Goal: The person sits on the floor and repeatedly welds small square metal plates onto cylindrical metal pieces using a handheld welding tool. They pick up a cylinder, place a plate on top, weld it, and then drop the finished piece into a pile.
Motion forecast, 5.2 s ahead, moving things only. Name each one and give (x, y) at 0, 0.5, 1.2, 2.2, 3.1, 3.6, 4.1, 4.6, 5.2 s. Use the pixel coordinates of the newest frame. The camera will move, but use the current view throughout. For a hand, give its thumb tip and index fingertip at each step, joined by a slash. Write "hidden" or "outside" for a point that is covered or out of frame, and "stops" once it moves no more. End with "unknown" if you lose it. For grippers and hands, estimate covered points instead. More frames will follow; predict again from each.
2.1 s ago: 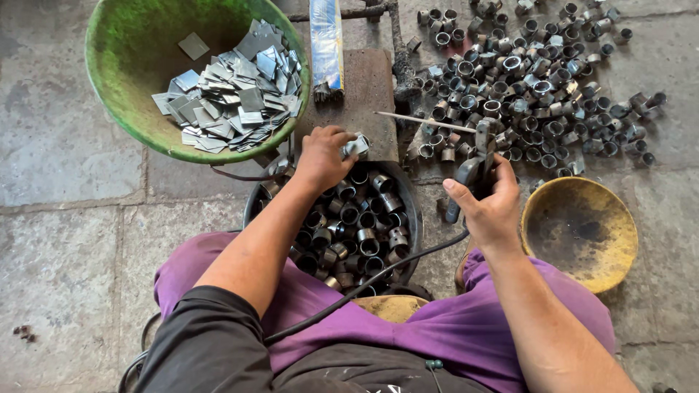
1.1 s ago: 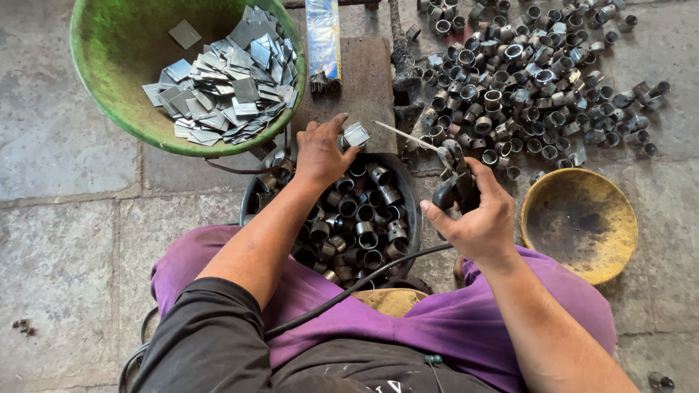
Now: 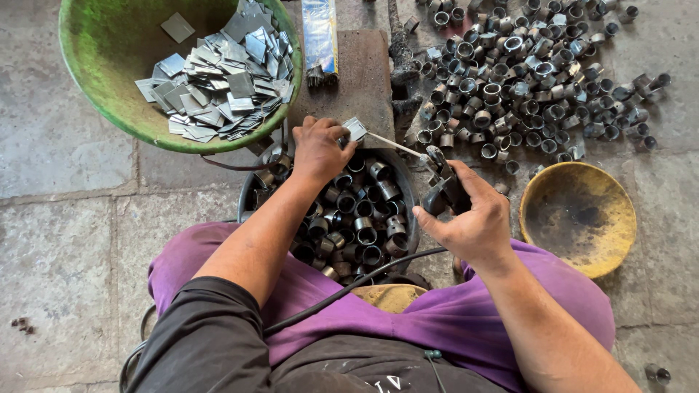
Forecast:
welding electrode holder: (442, 188) (441, 188) (441, 189) (417, 187) (492, 163) (506, 165) (542, 163) (555, 162) (532, 163)
short metal cylinder: (352, 135) (352, 135) (352, 135) (352, 135) (352, 135) (352, 138) (381, 197) hidden hidden
small square metal plate: (354, 129) (355, 129) hidden (358, 130) (358, 130) (356, 132) (384, 195) hidden hidden
left hand: (355, 145)/(347, 135) (355, 145)/(348, 135) (351, 143)/(344, 130) (327, 106)/(322, 96) (341, 119)/(339, 84) (357, 144)/(361, 100) (387, 210)/(407, 166) (299, 205)/(297, 196) (349, 156)/(350, 140)
right hand: (417, 210)/(445, 163) (416, 211)/(443, 163) (416, 208)/(440, 165) (392, 211)/(419, 161) (463, 167)/(491, 145) (483, 168)/(513, 144) (534, 156)/(559, 130) (561, 148)/(569, 132) (530, 151)/(541, 134)

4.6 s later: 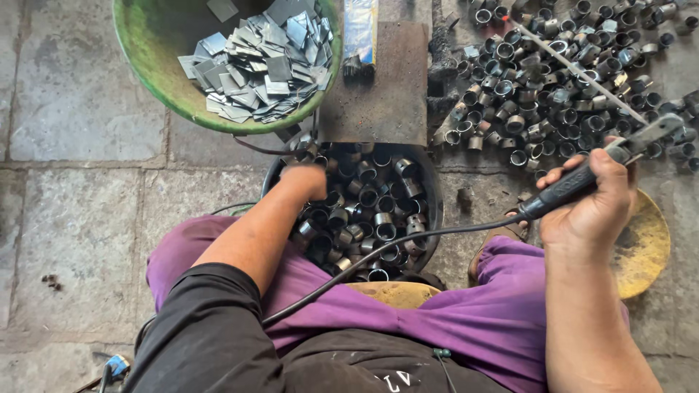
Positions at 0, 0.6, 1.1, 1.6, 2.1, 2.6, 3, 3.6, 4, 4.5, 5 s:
welding electrode holder: (590, 172) (565, 172) (561, 172) (558, 174) (553, 171) (542, 177) (508, 184) (476, 190) (464, 190) stops
short metal cylinder: hidden (382, 146) (381, 127) stops
left hand: (319, 196)/(316, 187) (374, 151)/(377, 135) (377, 114)/(369, 104) (275, 94)/(276, 76) (294, 86)/(286, 72) (384, 134)/(383, 107) (376, 141)/(372, 100) (378, 139)/(375, 110) (380, 139)/(376, 128) stops
right hand: (598, 159)/(608, 143) (565, 159)/(578, 143) (553, 162)/(573, 144) (549, 164)/(567, 148) (541, 165)/(561, 147) (524, 176)/(545, 154) (474, 196)/(511, 163) (445, 210)/(480, 169) (438, 212)/(464, 171) (435, 212)/(461, 173) (437, 209)/(466, 165)

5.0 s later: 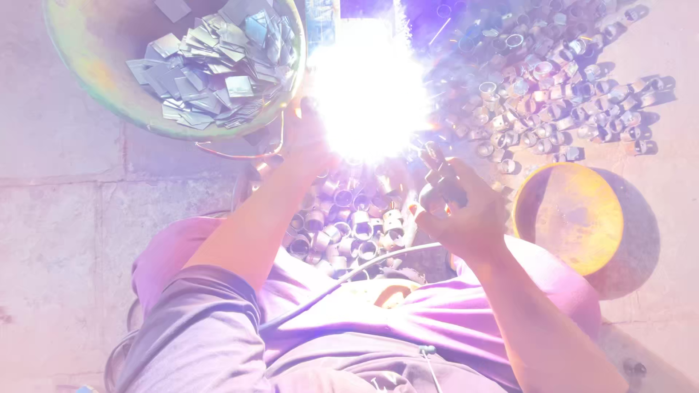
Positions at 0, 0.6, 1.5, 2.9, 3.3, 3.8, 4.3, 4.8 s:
welding electrode holder: (438, 183) (421, 182) (417, 180) (559, 155) (541, 154) (529, 160) (522, 161) (520, 162)
left hand: (350, 138)/(346, 123) (325, 95)/(322, 73) (316, 87)/(316, 64) (378, 156)/(380, 132) (343, 250)/(328, 243) (360, 130)/(360, 114) (332, 97)/(328, 87) (217, 76)/(193, 67)
right hand: (413, 206)/(439, 160) (394, 205)/(418, 165) (393, 199)/(411, 171) (569, 136)/(576, 120) (547, 138)/(553, 125) (527, 142)/(540, 130) (515, 148)/(531, 132) (509, 151)/(525, 135)

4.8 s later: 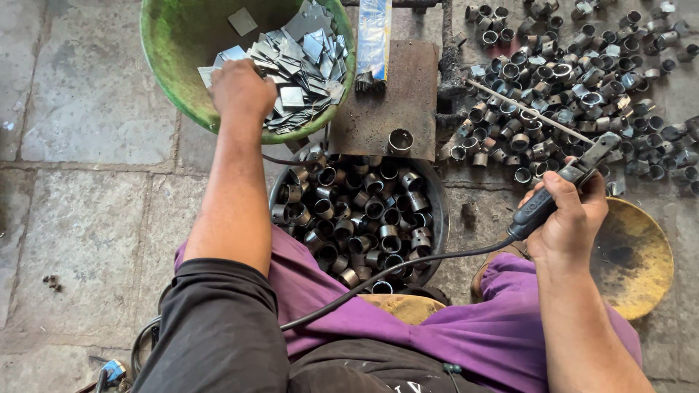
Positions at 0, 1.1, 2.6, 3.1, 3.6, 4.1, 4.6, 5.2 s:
welding electrode holder: (562, 188) (558, 189) (489, 200) (484, 200) (482, 200) (483, 199) (470, 197) (461, 196)
left hand: (271, 80)/(250, 70) (284, 104)/(284, 85) (397, 151)/(393, 125) (399, 150)/(393, 139) (396, 155)/(394, 134) (394, 153)/(388, 136) (380, 115)/(383, 99) (377, 104)/(377, 87)
right hand: (552, 175)/(570, 160) (546, 177)/(563, 162) (457, 215)/(491, 182) (454, 218)/(480, 185) (453, 217)/(483, 184) (455, 216)/(483, 185) (441, 214)/(470, 180) (433, 212)/(458, 176)

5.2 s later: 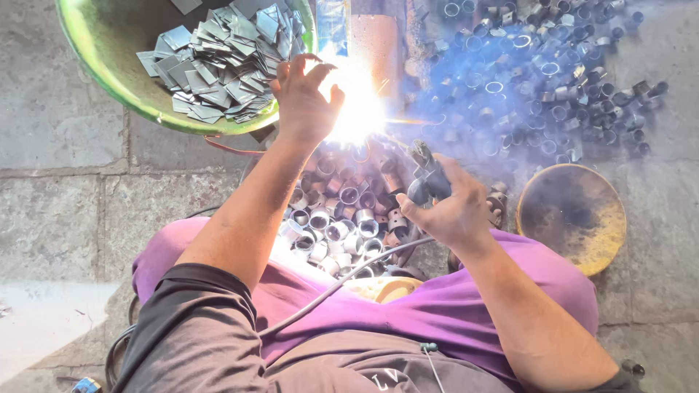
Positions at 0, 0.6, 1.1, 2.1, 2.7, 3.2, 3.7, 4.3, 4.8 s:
welding electrode holder: (427, 179) (455, 171) (508, 163) (553, 159) (546, 158) (533, 163) (524, 165) (505, 169) (487, 165)
short metal cylinder: hidden hidden hidden hidden (344, 174) (360, 117) (359, 124) stops
left hand: (335, 89)/(334, 70) (331, 86)/(332, 55) (360, 138)/(378, 95) (348, 210)/(353, 195) (332, 190)/(339, 187) (359, 114)/(353, 103) (275, 57)/(266, 41) (242, 70)/(234, 57) (359, 139)/(356, 117)
right hand: (400, 197)/(423, 159) (424, 181)/(452, 155) (487, 155)/(509, 143) (566, 139)/(566, 130) (552, 139)/(553, 129) (532, 144)/(542, 132) (512, 150)/(524, 139) (490, 156)/(505, 145) (471, 158)/(487, 146)

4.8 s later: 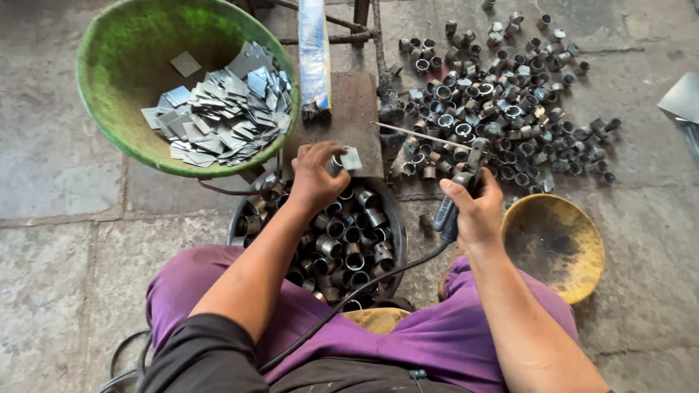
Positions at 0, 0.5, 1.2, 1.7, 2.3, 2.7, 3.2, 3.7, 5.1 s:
welding electrode holder: (461, 188) (455, 187) (426, 197) (423, 199) (421, 200) (420, 200) (419, 199) (417, 195) (470, 176)
left hand: (346, 171)/(342, 151) (342, 168)/(334, 137) (342, 167)/(340, 155) (343, 169)/(339, 156) (343, 167)/(339, 155) (343, 168)/(339, 158) (343, 172)/(335, 150) (331, 149)/(330, 131) (338, 156)/(340, 117)
right hand: (446, 182)/(459, 171) (434, 193)/(452, 177) (400, 215)/(424, 181) (397, 218)/(420, 184) (396, 219)/(418, 185) (396, 219)/(417, 185) (398, 219)/(415, 188) (392, 215)/(415, 181) (457, 167)/(473, 156)

